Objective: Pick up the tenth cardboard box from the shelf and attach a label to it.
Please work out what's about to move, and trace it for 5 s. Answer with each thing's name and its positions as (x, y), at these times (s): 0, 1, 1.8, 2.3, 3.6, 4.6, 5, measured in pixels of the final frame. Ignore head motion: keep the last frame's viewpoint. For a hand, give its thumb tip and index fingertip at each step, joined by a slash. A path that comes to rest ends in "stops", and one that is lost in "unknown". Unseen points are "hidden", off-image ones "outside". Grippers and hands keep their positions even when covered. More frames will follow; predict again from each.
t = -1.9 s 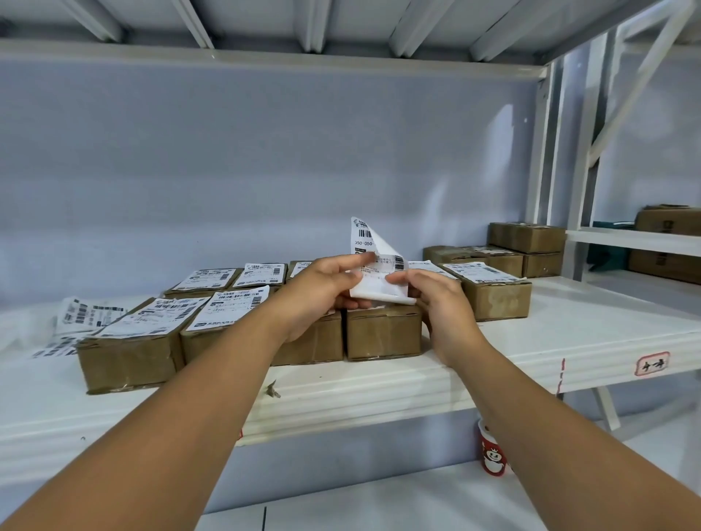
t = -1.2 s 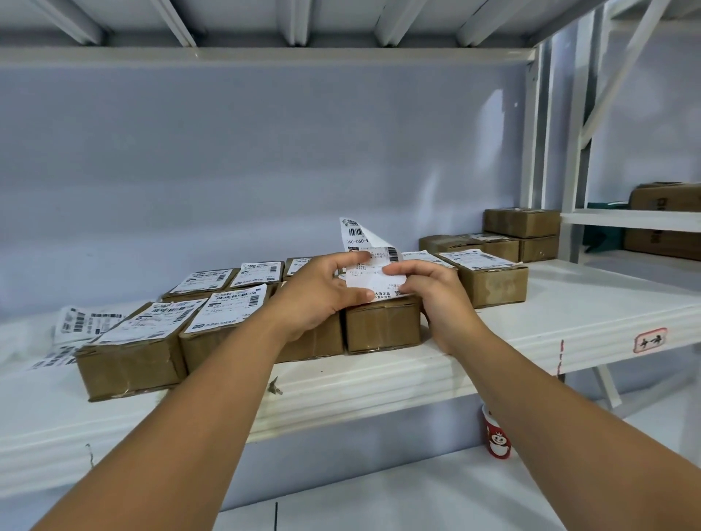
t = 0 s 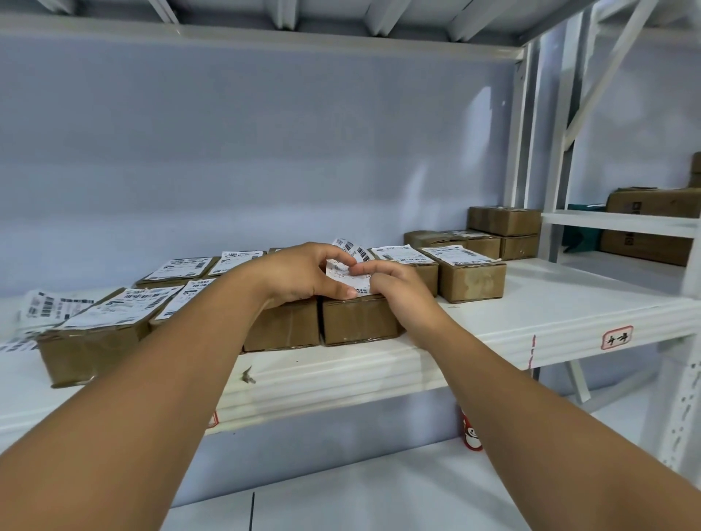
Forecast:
white shipping label: (350, 272) (363, 281) (356, 284) (354, 280) stops
left hand: (361, 296)/(364, 267) (366, 275)/(375, 276) (360, 275)/(356, 284) (349, 292)/(350, 275) (350, 290)/(351, 276) (352, 285)/(345, 275) (350, 310)/(333, 287)
right hand: (366, 286)/(341, 276) (369, 281)/(379, 233) (364, 287)/(354, 280) (373, 289)/(349, 269) (358, 283)/(356, 264) (369, 278)/(360, 269) (420, 259)/(416, 254)

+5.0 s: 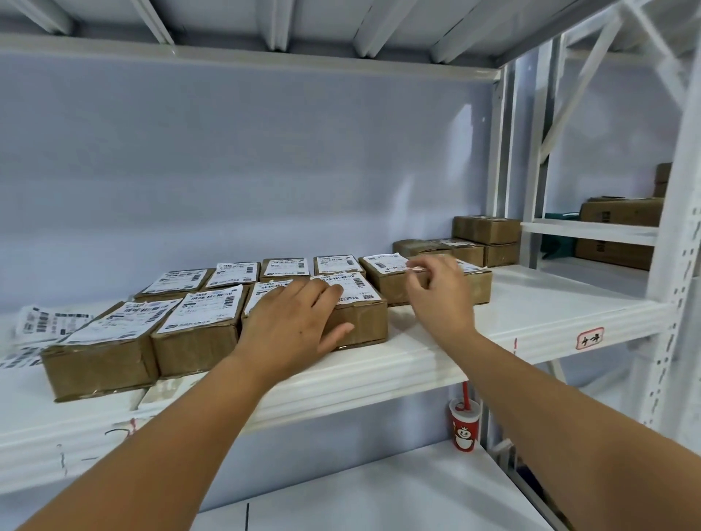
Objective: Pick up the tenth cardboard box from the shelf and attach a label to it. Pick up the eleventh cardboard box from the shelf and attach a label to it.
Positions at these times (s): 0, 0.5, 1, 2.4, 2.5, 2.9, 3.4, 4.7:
small brown cardboard box: (472, 282) (436, 277) (418, 274) (408, 266) stops
small brown cardboard box: (417, 249) (417, 249) (417, 249) (414, 246) (413, 246) (413, 248) (444, 242) (441, 301)
left hand: (346, 319)/(329, 297) (347, 323)/(328, 302) (347, 323)/(327, 304) (450, 277)/(462, 269) (448, 277)/(456, 270) (452, 278)/(453, 271) (444, 293)/(443, 286) (408, 252)/(424, 241)
right hand: (410, 269)/(406, 264) (426, 294)/(440, 268) (417, 288)/(425, 263) (411, 247)/(423, 247) (411, 247)/(425, 250) (419, 253)/(433, 249) (460, 222)/(459, 222) (440, 292)/(451, 269)

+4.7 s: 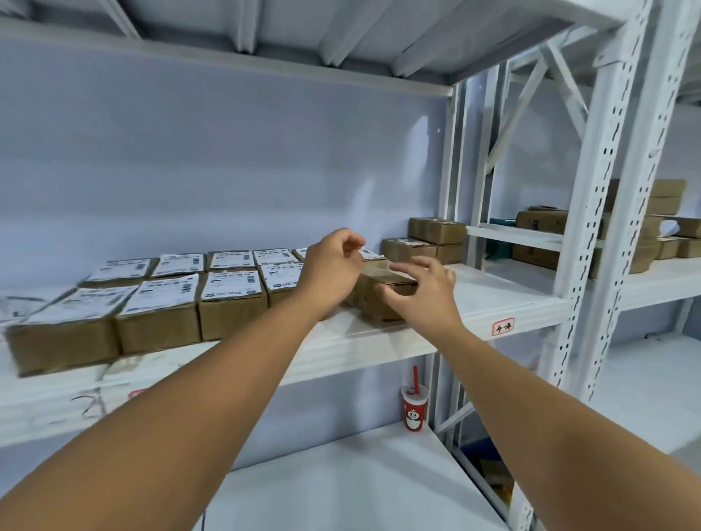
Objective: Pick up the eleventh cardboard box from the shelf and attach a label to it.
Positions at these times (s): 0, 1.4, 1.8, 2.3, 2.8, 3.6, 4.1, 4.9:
small brown cardboard box: (383, 293) (335, 286) (352, 290) stops
white shipping label: hidden outside outside outside outside outside outside (75, 359)
left hand: (350, 250)/(365, 241) (263, 320)/(273, 279) outside outside outside outside outside (52, 296)/(56, 298)
right hand: (378, 285)/(390, 265) (345, 292)/(337, 255) (122, 281)/(102, 270) outside (42, 327)/(33, 331) (6, 218)/outside (20, 232)/(9, 229) (46, 290)/(22, 265)

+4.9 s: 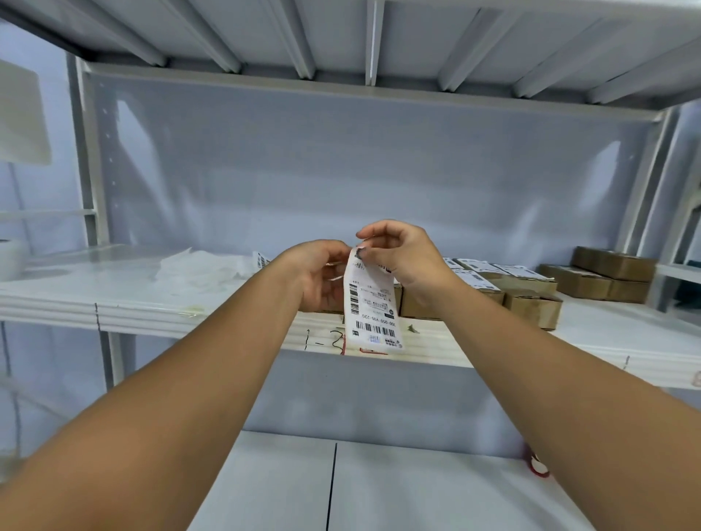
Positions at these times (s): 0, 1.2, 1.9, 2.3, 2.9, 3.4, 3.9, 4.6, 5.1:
white shipping label: (371, 301) (346, 212) (289, 263) (335, 248) (407, 233) (521, 240) (528, 268) (522, 275) (523, 277)
white label backing paper: hidden (227, 232) (191, 249) (201, 252) (201, 252) (201, 252) hidden hidden hidden
left hand: (355, 260)/(360, 262) (231, 260)/(233, 233) (216, 272)/(216, 262) (294, 232)/(303, 251) (382, 237)/(391, 229) (500, 257)/(509, 232) (511, 267)/(520, 260) (520, 284)/(513, 270) (520, 290)/(510, 272)
right hand: (359, 255)/(358, 238) (364, 232)/(362, 212) (322, 250)/(318, 233) (372, 256)/(374, 237) (441, 265)/(446, 256) (536, 256)/(529, 241) (548, 280)/(538, 268) (541, 278)/(528, 270) (530, 286)/(526, 270)

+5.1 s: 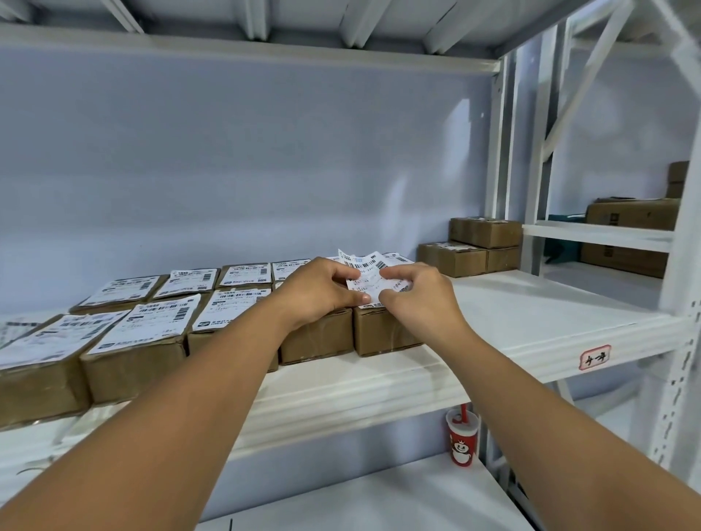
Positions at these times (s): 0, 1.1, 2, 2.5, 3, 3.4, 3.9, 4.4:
white shipping label: (372, 278) (374, 280) (397, 293) (397, 295) (388, 286) (378, 288) (357, 277) (357, 277)
left hand: (373, 296)/(363, 271) (371, 298)/(376, 287) (402, 303)/(403, 298) (406, 284)/(387, 281) (417, 295)/(404, 288) (353, 326)/(374, 308) (360, 300)/(365, 264) (347, 336)/(356, 307)
right hand: (385, 287)/(380, 265) (413, 298)/(400, 290) (411, 289)/(397, 290) (410, 291)/(404, 276) (410, 292)/(395, 289) (410, 290)/(392, 289) (409, 291)/(397, 291) (401, 280)/(393, 284)

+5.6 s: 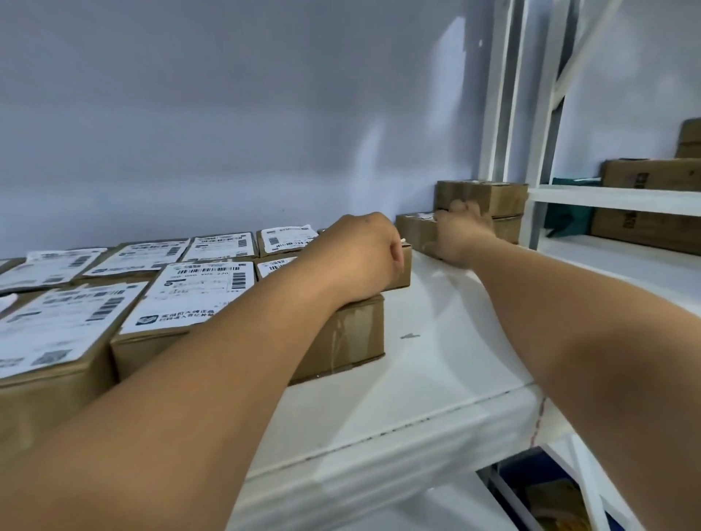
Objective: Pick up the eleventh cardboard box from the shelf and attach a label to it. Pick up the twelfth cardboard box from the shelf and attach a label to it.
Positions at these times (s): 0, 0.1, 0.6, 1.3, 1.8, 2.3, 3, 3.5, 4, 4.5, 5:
small cardboard box with torn label remnants: (425, 233) (423, 236) (470, 262) (421, 311) (407, 302) (406, 298) (431, 286) (431, 286) hidden hidden hidden
left hand: (395, 255)/(402, 264) (396, 254)/(403, 263) (395, 244)/(403, 253) (335, 311)/(360, 305) (401, 354)/(366, 280) (390, 355)/(366, 270) outside outside outside outside outside
right hand: (424, 240)/(440, 220) (417, 243)/(433, 222) (466, 268)/(482, 229) (421, 253)/(430, 278) (418, 249)/(420, 281) (407, 259)/(435, 246) outside outside outside outside outside

